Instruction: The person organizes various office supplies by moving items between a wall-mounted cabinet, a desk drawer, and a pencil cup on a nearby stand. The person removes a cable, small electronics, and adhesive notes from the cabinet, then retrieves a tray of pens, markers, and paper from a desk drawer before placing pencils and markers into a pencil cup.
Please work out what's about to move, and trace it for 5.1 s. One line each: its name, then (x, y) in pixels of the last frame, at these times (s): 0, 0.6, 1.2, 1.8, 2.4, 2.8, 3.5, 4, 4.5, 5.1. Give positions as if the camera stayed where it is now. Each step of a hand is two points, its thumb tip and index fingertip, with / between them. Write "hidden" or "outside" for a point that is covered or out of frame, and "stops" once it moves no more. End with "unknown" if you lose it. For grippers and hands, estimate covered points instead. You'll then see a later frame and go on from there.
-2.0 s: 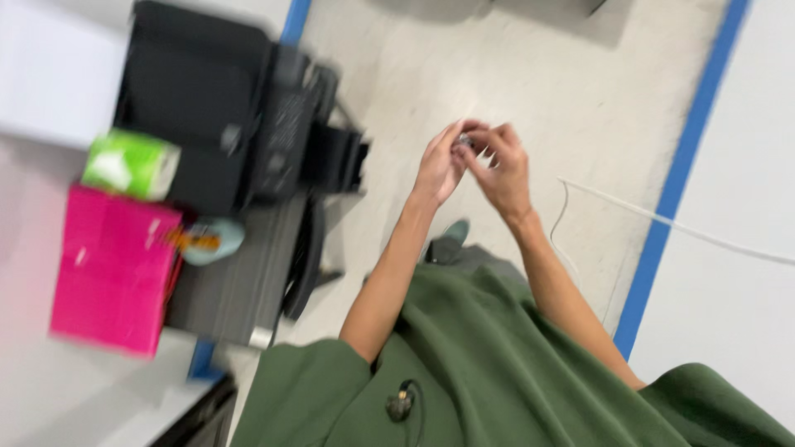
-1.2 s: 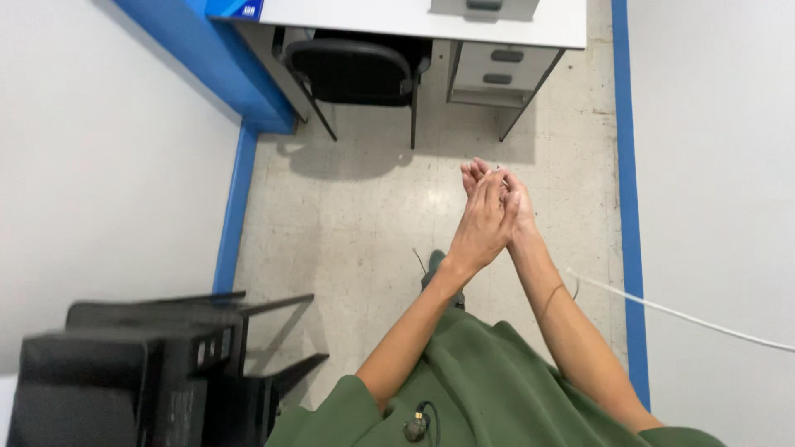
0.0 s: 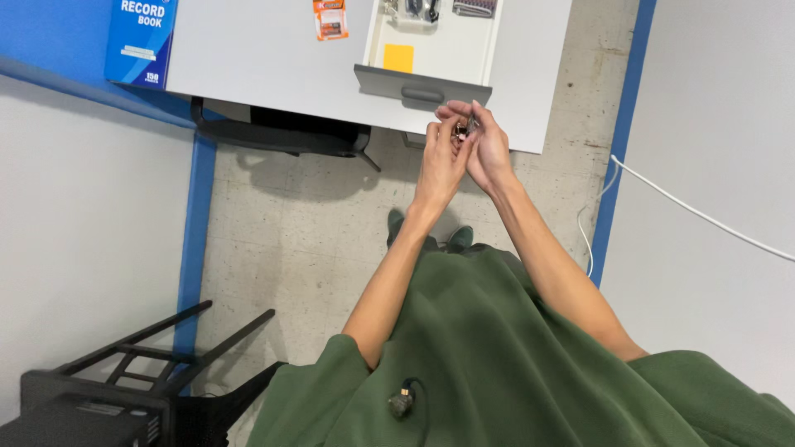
pink binder clip: (461, 137) hidden hidden (455, 53) (418, 8) (422, 25) (427, 52) stops
slim black and silver clip: hidden (434, 18) (437, 41) (439, 60) (435, 42) stops
small black binder clip: (462, 129) (439, 26) (444, 18) (453, 47) (439, 26) stops
left hand: (474, 137)/(462, 118) (430, 31)/(440, 33) (444, 44)/(446, 48) (450, 64)/(447, 82) (422, 1)/(413, 6) (423, 58)/(420, 49) (401, 18)/outside (407, 27)/outside (408, 28)/outside (407, 25)/outside
right hand: (480, 105)/(451, 107) (447, 15)/(440, 17) (439, 20)/(449, 21) (453, 50)/(460, 55) (461, 18)/(461, 23) outside/(461, 10) outside outside outside outside

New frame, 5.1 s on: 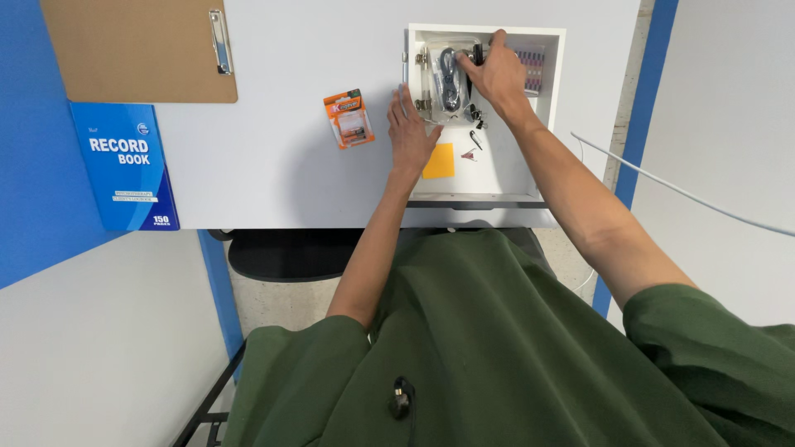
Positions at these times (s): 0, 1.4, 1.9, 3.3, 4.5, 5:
small black binder clip: (479, 125) (479, 125) (480, 124) (488, 104) (478, 89) (479, 88)
small black binder clip: (475, 113) (475, 113) (477, 97) (472, 89) stops
left hand: (441, 128)/(401, 84) (445, 126)/(412, 90) (445, 132)/(425, 87) (456, 125)/(455, 117) (467, 99)/(468, 93) (465, 101)/(465, 93)
right hand: (457, 59)/(491, 44) (478, 111)/(483, 120) (484, 95)/(488, 103) (491, 106)/(500, 105) (480, 94)/(498, 81) (481, 93)/(497, 79)

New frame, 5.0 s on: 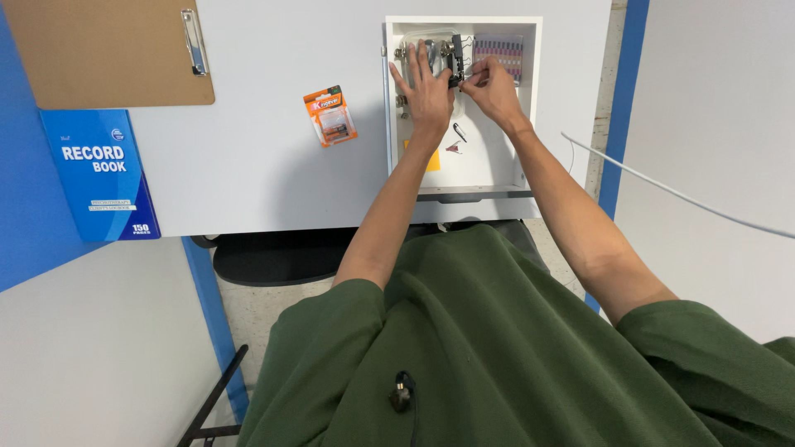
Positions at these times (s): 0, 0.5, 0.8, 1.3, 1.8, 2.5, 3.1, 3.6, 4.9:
small black binder clip: (455, 81) (455, 81) (455, 81) (459, 81) (458, 77) (458, 66) stops
black cable in clear bag: (431, 55) (431, 55) (431, 55) (431, 55) (431, 55) (431, 55) (431, 55) (431, 55) (441, 81)
left hand: (447, 95)/(447, 86) (445, 93)/(435, 69) (430, 98)/(419, 77) (450, 89)/(453, 79) (456, 86)/(455, 82) (450, 78)/(453, 67) (444, 76)/(446, 75) (389, 90)/(377, 77) (394, 86)/(386, 68)
right hand: (463, 86)/(477, 71) (476, 83)/(482, 77) (470, 78)/(471, 77) (464, 81)/(466, 81) (464, 76)/(464, 79) (466, 61)/(468, 64) (464, 57)/(468, 61) (449, 82)/(452, 82) (440, 100)/(460, 101)

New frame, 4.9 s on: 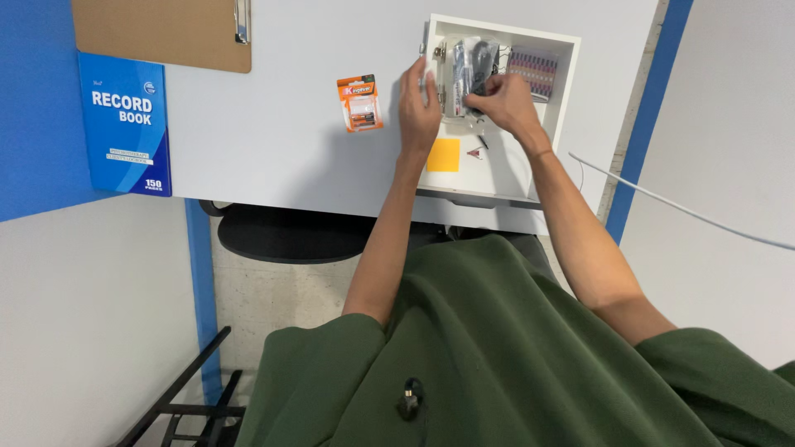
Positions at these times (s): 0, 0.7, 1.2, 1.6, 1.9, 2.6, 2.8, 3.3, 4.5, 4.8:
black cable in clear bag: (478, 77) (513, 144) (507, 147) stops
small white and blue staple box: (458, 77) (479, 103) (479, 105) (485, 142) (495, 129) (482, 136) (479, 131) (482, 110) (459, 70) (457, 76)
left hand: (430, 77)/(424, 60) (459, 65)/(477, 65) (456, 72)/(476, 72) (477, 107)/(496, 117) (479, 119)/(500, 114) (479, 133)/(450, 104) (466, 125)/(447, 118) (481, 143)/(467, 130) (452, 118)/(443, 107) (452, 116)/(446, 109)
right hand: (471, 100)/(490, 104) (507, 156)/(521, 154) (493, 136)/(486, 121) (480, 186)/(491, 105) (490, 177)/(506, 87) (490, 183)/(503, 103) (496, 147)/(496, 127) (489, 123)/(492, 121) (465, 102)/(467, 64) (488, 56)/(497, 32)

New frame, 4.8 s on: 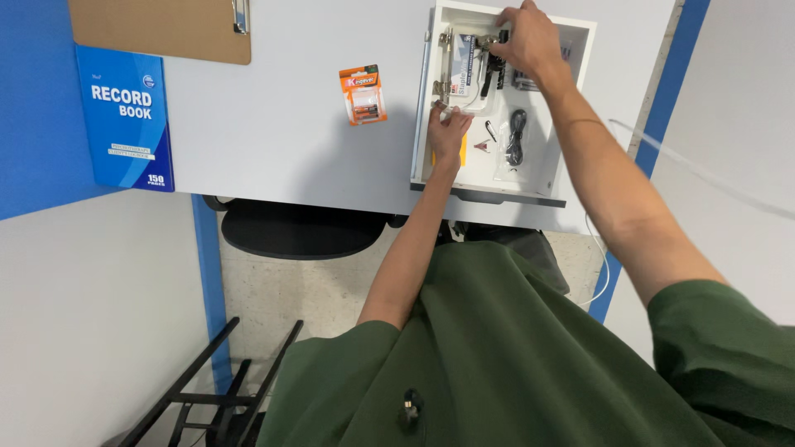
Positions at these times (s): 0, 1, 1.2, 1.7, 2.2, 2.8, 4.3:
left hand: (457, 107)/(451, 100) (458, 108)/(448, 100) (458, 107)/(450, 100) (459, 106)/(450, 100) (455, 106)/(458, 114) (455, 105)/(461, 113) (477, 122)/(478, 125)
right hand: (495, 43)/(506, 18) (490, 52)/(500, 36) (491, 52)/(502, 37) (481, 49)/(496, 31) (504, 74)/(501, 51) (496, 75)/(497, 53) (517, 50)/(521, 58)

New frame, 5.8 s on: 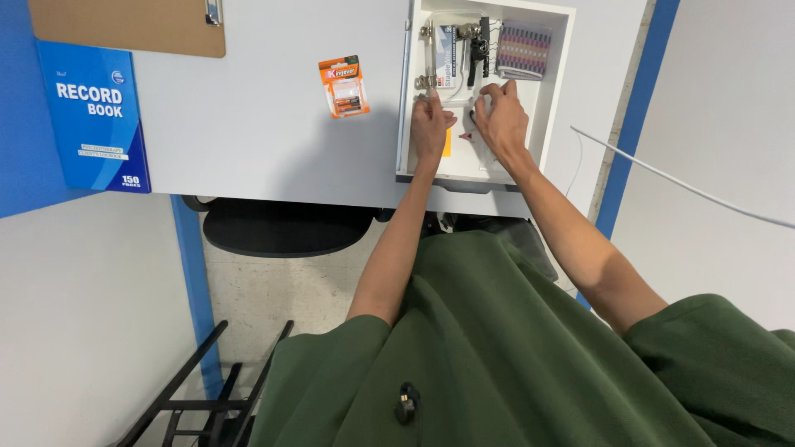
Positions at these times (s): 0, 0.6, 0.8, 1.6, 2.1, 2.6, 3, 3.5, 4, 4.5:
pink binder clip: (466, 135) (466, 135) (466, 135) (466, 135) (466, 135) (466, 135) (468, 133) (463, 135) (476, 126) (481, 118)
slim black and silver clip: (472, 117) (472, 117) (472, 117) (472, 117) (472, 117) (472, 117) (475, 118) (486, 124) (560, 98) (554, 116)
left hand: (434, 92)/(443, 107) (420, 92)/(438, 104) (423, 90)/(439, 105) (423, 93)/(444, 107) (419, 91)/(436, 103) (419, 99)/(431, 104) (468, 137)/(467, 120) (456, 139)/(461, 125) (474, 126)/(472, 123) (476, 119)/(477, 115)
right hand: (482, 100)/(484, 96) (470, 90)/(488, 84) (471, 91)/(488, 85) (472, 91)/(484, 92) (473, 91)/(477, 94) (515, 99)/(510, 96) (477, 128)/(483, 115) (487, 134)/(493, 128) (565, 92)/(571, 79) (565, 115)/(568, 119)

